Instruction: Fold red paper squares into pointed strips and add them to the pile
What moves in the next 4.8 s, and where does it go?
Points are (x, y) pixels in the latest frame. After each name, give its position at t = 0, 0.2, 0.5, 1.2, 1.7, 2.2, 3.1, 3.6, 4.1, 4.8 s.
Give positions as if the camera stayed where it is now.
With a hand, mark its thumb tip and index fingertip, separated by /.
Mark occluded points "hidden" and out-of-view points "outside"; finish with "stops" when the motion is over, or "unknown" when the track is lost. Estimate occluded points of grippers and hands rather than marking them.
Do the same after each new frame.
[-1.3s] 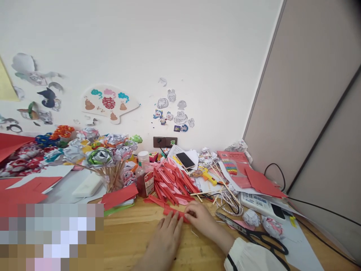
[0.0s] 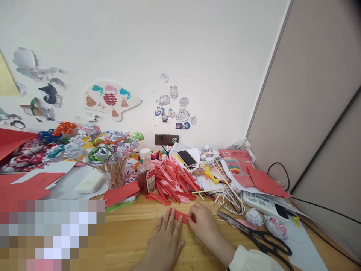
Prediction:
left hand: (176, 239)/(182, 218) (177, 239)/(182, 218) (177, 239)/(182, 220) (178, 239)/(181, 220) (178, 242)/(178, 218) (170, 222)/(165, 204) (185, 230)/(186, 236) (182, 230)/(183, 237) (180, 226)/(182, 231) (181, 227)/(181, 228)
right hand: (192, 217)/(189, 220) (192, 217)/(189, 220) (192, 217)/(189, 220) (189, 219)/(185, 220) (198, 234)/(191, 231) (196, 234)/(189, 232) (189, 221)/(183, 223) (186, 232)/(186, 235) (184, 228)/(185, 227) (188, 238)/(184, 239)

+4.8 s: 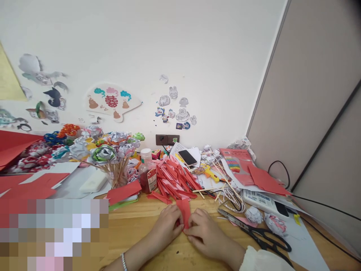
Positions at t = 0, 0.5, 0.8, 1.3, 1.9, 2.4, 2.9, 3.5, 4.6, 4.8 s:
red paper square: (184, 214) (184, 215) (184, 214) (186, 214) (187, 224) (186, 220) stops
left hand: (182, 224)/(182, 225) (181, 225)/(181, 224) (175, 212)/(176, 213) (174, 217)/(182, 214) (180, 224)/(189, 226) (185, 234)/(187, 236) (183, 228)/(182, 228) (187, 225)/(184, 227) (183, 224)/(179, 223) (179, 217)/(183, 209)
right hand: (189, 235)/(185, 236) (192, 230)/(188, 228) (190, 246)/(184, 239) (200, 225)/(200, 229) (197, 222)/(191, 210) (190, 231)/(190, 231) (188, 228)/(190, 226) (189, 225)/(190, 224) (191, 242)/(188, 238) (192, 239)/(193, 239)

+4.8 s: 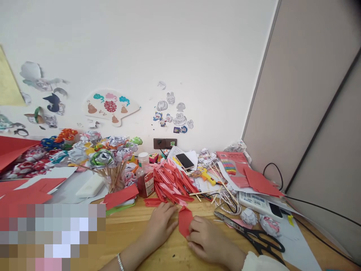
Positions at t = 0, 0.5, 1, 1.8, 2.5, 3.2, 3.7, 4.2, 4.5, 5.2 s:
red paper square: (185, 222) (185, 219) (183, 219) (182, 218) (180, 215) (186, 231) (185, 222) (184, 219) stops
left hand: (176, 222)/(180, 213) (177, 225)/(181, 224) (175, 223)/(174, 227) (175, 217)/(176, 220) (169, 217)/(167, 215) (178, 226)/(187, 222) (173, 219)/(179, 215) (175, 220)/(173, 225) (174, 220)/(173, 225) (174, 217)/(175, 222)
right hand: (189, 243)/(190, 244) (190, 227)/(195, 229) (193, 222)/(193, 224) (188, 219)/(186, 219) (198, 226)/(189, 223) (196, 218)/(187, 216) (192, 231)/(193, 221) (194, 222)/(193, 217) (194, 220)/(194, 219) (193, 215)/(193, 220)

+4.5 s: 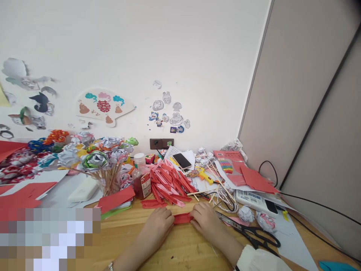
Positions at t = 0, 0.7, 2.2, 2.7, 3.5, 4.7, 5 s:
left hand: (172, 222)/(171, 226) (171, 218)/(172, 223) (174, 217)/(173, 225) (169, 209)/(169, 212) (173, 219)/(174, 224) (153, 206)/(155, 200) (154, 204)/(159, 205)
right hand: (192, 220)/(191, 219) (191, 216)/(191, 220) (185, 218)/(187, 221) (189, 211)/(190, 214) (182, 219)/(183, 222) (193, 190)/(190, 193) (185, 198)/(181, 189)

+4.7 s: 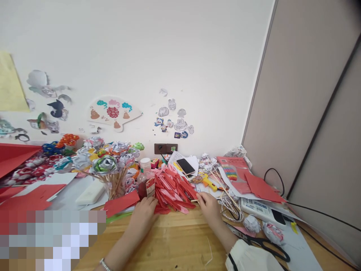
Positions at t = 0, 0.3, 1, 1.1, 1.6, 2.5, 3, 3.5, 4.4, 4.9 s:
red paper square: hidden hidden (130, 198) (129, 199) (127, 198) (156, 211) (156, 211) (153, 211) (179, 229) (179, 229)
red paper square: hidden hidden hidden hidden hidden (158, 215) (158, 215) (154, 216) (149, 214) (149, 214)
left hand: (157, 211)/(159, 205) (158, 209)/(163, 210) (126, 206)/(124, 198) (125, 205)/(124, 196) (126, 202)/(123, 195) (155, 219)/(158, 215) (151, 214)/(152, 221) (152, 207)/(151, 215) (186, 254)/(184, 240) (184, 255)/(182, 236)
right hand: (197, 195)/(194, 199) (189, 204)/(185, 194) (189, 209)/(182, 207) (189, 209)/(183, 209) (188, 209)/(183, 211) (186, 210)/(185, 215) (187, 212)/(185, 216) (188, 211)/(184, 215) (186, 227)/(186, 230) (188, 227)/(186, 229)

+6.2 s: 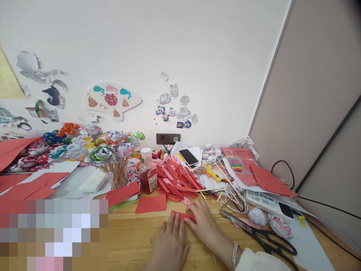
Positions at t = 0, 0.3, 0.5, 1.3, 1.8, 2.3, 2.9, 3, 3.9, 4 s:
left hand: (184, 242)/(185, 220) (179, 241)/(174, 219) (174, 225)/(173, 214) (186, 227)/(185, 234) (183, 236)/(185, 241) (182, 231)/(182, 232) (184, 229)/(182, 230) (184, 229)/(183, 230) (175, 210)/(179, 211) (175, 208)/(183, 208)
right hand: (188, 217)/(187, 214) (198, 223)/(196, 216) (198, 223)/(197, 217) (191, 226)/(184, 229) (188, 235)/(187, 237) (186, 228)/(187, 228) (189, 226)/(189, 228) (190, 226)/(189, 228) (192, 250)/(184, 244) (192, 251)/(185, 246)

